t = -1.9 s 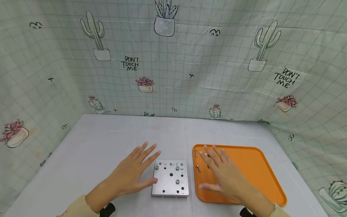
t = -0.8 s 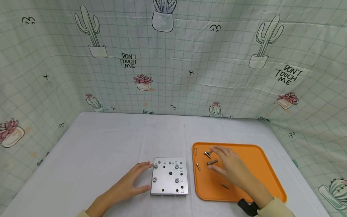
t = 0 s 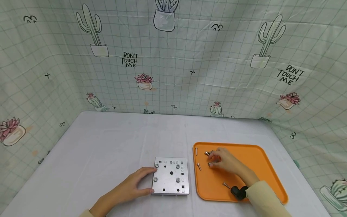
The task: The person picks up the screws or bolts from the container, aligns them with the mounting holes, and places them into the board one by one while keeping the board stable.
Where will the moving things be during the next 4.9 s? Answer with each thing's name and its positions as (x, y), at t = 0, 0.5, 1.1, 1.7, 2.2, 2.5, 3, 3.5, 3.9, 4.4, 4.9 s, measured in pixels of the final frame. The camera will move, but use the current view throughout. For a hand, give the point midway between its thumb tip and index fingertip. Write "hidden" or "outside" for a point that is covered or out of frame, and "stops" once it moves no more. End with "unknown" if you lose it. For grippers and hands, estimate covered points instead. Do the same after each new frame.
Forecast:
large silver socket bolt: (211, 163) (213, 163) (210, 163) (215, 163) (212, 162) (208, 160) (194, 158) (183, 159) stops
right hand: (209, 162) (209, 164) (209, 163) (213, 160) (211, 159) (207, 158) (194, 156) (184, 156) (183, 156) (184, 157) (183, 159)

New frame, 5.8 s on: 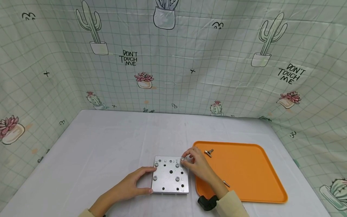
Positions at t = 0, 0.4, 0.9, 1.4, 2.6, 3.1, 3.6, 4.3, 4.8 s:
small silver screw: (226, 183) (226, 183) (226, 183) hidden hidden (225, 182) (224, 182) (223, 180) (212, 172)
right hand: (183, 160) (183, 160) (183, 161) (190, 158) (220, 172) (224, 180) (224, 181) (224, 178) (212, 170)

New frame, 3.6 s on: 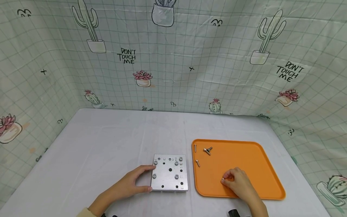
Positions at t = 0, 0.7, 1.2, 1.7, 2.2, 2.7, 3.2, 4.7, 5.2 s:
small silver screw: (223, 180) (222, 178) (211, 170) (190, 167) (182, 169) stops
right hand: (223, 178) (223, 176) (211, 168) (191, 165) (183, 167) (183, 168) (183, 169) (198, 154) (198, 159)

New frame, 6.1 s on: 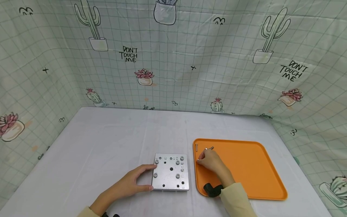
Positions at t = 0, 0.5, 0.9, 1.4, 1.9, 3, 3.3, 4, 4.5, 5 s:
small silver screw: (198, 161) (198, 162) (199, 164) (194, 169) (187, 179) (184, 181) stops
right hand: (200, 160) (200, 161) (201, 162) (196, 167) (190, 177) (186, 181) (186, 181) (186, 181) (190, 174) (199, 158)

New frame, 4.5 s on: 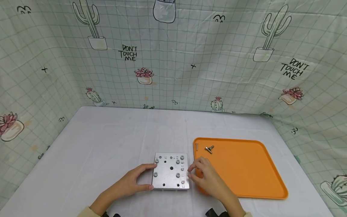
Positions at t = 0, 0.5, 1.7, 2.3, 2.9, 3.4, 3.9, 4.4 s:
medium silver socket bolt: (208, 150) hidden (208, 149) (207, 150) (206, 150) (207, 151) (202, 158) (189, 172)
right hand: (190, 173) (200, 157) (207, 149) (207, 149) (208, 150) (209, 150) (204, 157) (192, 171)

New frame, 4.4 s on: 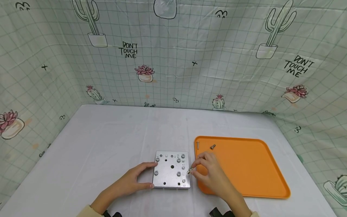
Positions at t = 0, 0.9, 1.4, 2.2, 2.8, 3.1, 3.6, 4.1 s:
medium silver socket bolt: (190, 171) (170, 175) (165, 180) (173, 157) stops
right hand: (193, 170) (174, 173) (167, 180) (176, 155) (174, 152) (174, 155) (182, 150) (206, 141)

